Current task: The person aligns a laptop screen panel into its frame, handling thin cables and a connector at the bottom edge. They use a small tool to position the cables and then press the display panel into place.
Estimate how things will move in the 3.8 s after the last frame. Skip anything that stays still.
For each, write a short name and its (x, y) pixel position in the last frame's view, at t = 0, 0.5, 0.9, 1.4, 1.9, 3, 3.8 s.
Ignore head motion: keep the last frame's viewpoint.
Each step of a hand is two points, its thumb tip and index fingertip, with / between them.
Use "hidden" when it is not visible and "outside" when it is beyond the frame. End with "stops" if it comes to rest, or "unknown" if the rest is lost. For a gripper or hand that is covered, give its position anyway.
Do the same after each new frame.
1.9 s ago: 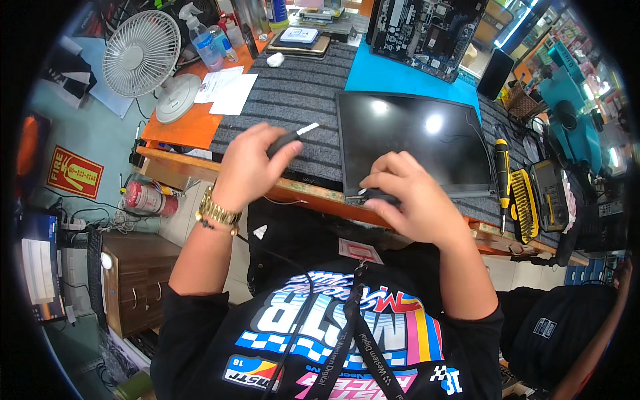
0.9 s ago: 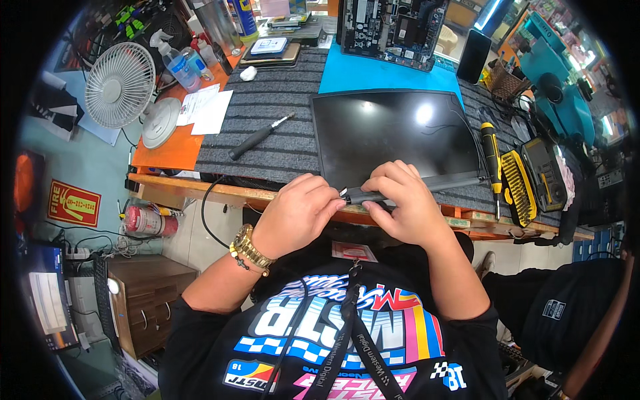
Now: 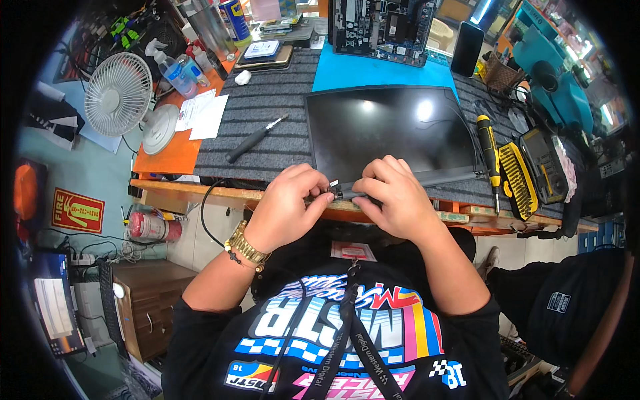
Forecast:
black-handled metal-tipped tool: (256, 138) (256, 138) (256, 138) (256, 135) (258, 179) (293, 204) (298, 208)
left hand: (331, 195)/(322, 193) (328, 199)/(325, 197) (329, 208)/(323, 196) (258, 140)/(250, 125) (257, 182)/(257, 170) (290, 213)/(294, 198) (298, 215)/(294, 201)
right hand: (359, 203)/(361, 192) (359, 202)/(360, 192) (349, 204)/(342, 178) (341, 203)/(341, 189) (344, 203)/(342, 195) (343, 202)/(342, 195) unknown

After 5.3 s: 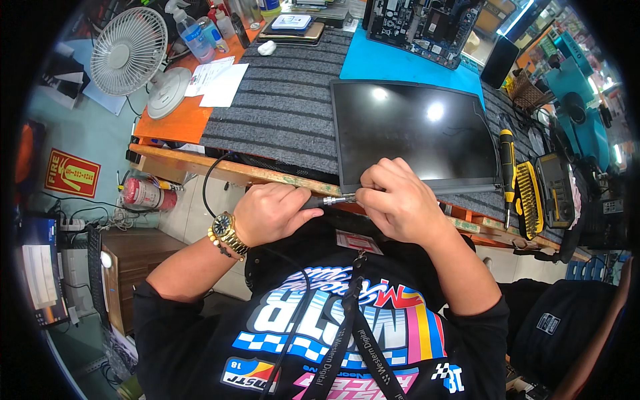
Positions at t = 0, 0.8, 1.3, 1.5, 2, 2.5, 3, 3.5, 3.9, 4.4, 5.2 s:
black-handled metal-tipped tool: (313, 202) (311, 202) (308, 202) (310, 202) (305, 199) (297, 198) (321, 198) (337, 197) (316, 185) (303, 158) (296, 111)
left hand: (314, 214)/(303, 197) (318, 213)/(310, 201) (318, 207)/(309, 210) (320, 206)/(309, 216) (310, 210)/(303, 200) (304, 210)/(298, 195) (324, 208)/(324, 191) (331, 201)/(336, 192) (308, 189)/(313, 179) (297, 163)/(301, 153) (297, 116)/(301, 104)
right hand: (365, 206)/(369, 203) (366, 205)/(368, 203) (365, 206)/(368, 202) (366, 206)/(369, 202) (363, 203)/(362, 198) (357, 202)/(360, 199) (355, 203)/(355, 195) (352, 204)/(356, 197) (351, 203)/(354, 196) (350, 190)/(347, 188) (339, 208)/(338, 200)

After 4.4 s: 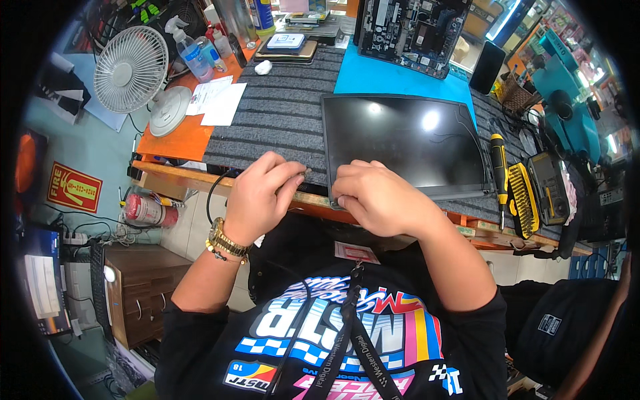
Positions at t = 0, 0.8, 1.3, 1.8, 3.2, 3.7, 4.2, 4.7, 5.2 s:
black-handled metal-tipped tool: (302, 173) (293, 128) (265, 138) stops
left hand: (296, 178)/(300, 168) (295, 133)/(298, 122) (336, 215)/(329, 199) (334, 199)/(328, 198) (309, 180)/(305, 177) (304, 182)/(305, 178) (303, 184)/(301, 180) (306, 174)/(297, 172) (308, 180)/(301, 168)
right hand: (348, 202)/(345, 200) (338, 220)/(336, 212) (388, 209)/(393, 194) (386, 207)/(391, 197) (475, 211)/(479, 204) (473, 215)/(476, 213) (472, 217)/(476, 215) (472, 210)/(473, 208) (467, 212)/(472, 207)

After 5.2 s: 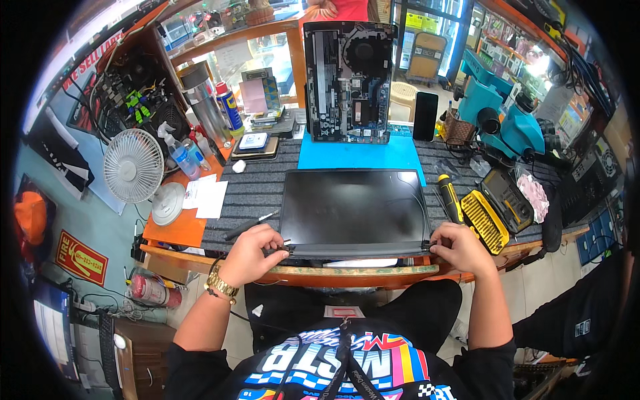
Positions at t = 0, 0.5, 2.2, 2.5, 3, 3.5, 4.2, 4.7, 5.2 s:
laptop screen panel: (354, 212) (353, 210) (346, 218) (344, 218) (344, 217) (338, 214) (353, 209) (361, 194) (343, 194)
left hand: (285, 256)/(279, 247) (283, 254)/(275, 253) (372, 278)/(385, 269) (376, 278)/(389, 269) (375, 272)/(386, 259) (346, 249)/(357, 240) (332, 222)/(341, 208) (344, 205)/(346, 192) (290, 202)/(294, 186)
right hand: (431, 251)/(435, 246) (429, 250)/(434, 250) (409, 281)/(412, 279) (407, 283)/(411, 281) (412, 272)/(417, 273) (428, 256)/(431, 258) (434, 229)/(443, 214) (422, 214)/(431, 202) (424, 212)/(434, 200)

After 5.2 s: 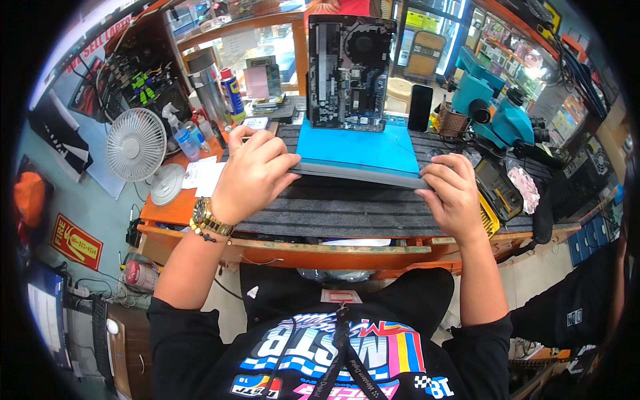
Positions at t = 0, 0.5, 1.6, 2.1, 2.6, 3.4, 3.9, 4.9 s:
laptop screen panel: (340, 171) (336, 171) (366, 202) (360, 205) (361, 205) (362, 203) (367, 202) (361, 201)
left hand: (289, 178)/(294, 161) (285, 180)/(288, 164) (338, 238)/(342, 210) (313, 225)/(333, 212) (324, 222)/(333, 217) (331, 246)/(326, 232) (340, 241)/(327, 237) (342, 249)/(320, 226)
right hand: (417, 192)/(426, 179) (419, 192)/(427, 179) (386, 224)/(381, 199) (394, 223)/(389, 200) (394, 222)/(388, 200) (396, 231)/(390, 205) (400, 233)/(398, 205) (380, 241)/(373, 213)

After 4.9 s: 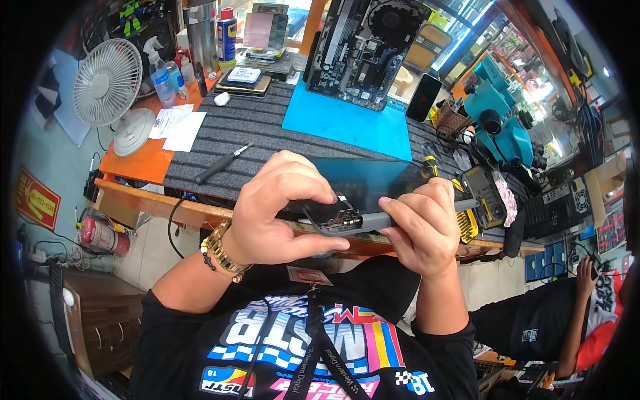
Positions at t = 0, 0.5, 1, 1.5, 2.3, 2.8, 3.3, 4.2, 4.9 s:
black-handled metal-tipped tool: (222, 163) (222, 163) (222, 163) (222, 163) (222, 163) (222, 163) (222, 163) (236, 153) (361, 270)
laptop screen panel: (372, 186) (369, 186) (366, 185) (352, 183) (344, 188) (345, 189) (342, 191) (343, 191) (370, 203)
left hand: (341, 237)/(325, 208) (343, 248)/(347, 201) (338, 247)/(332, 194) (292, 216)/(287, 213) (271, 230)/(266, 228) (267, 234)/(262, 230) (257, 233)/(255, 229) (232, 167)/(230, 158) (359, 273)/(347, 270)
right hand: (378, 232)/(382, 202) (376, 233)/(378, 203) (376, 233)/(378, 200) (335, 231)/(337, 208) (303, 240)/(304, 230) (303, 241)/(301, 230) (342, 267)/(348, 246) (411, 254)/(415, 250) (363, 277)/(363, 277)

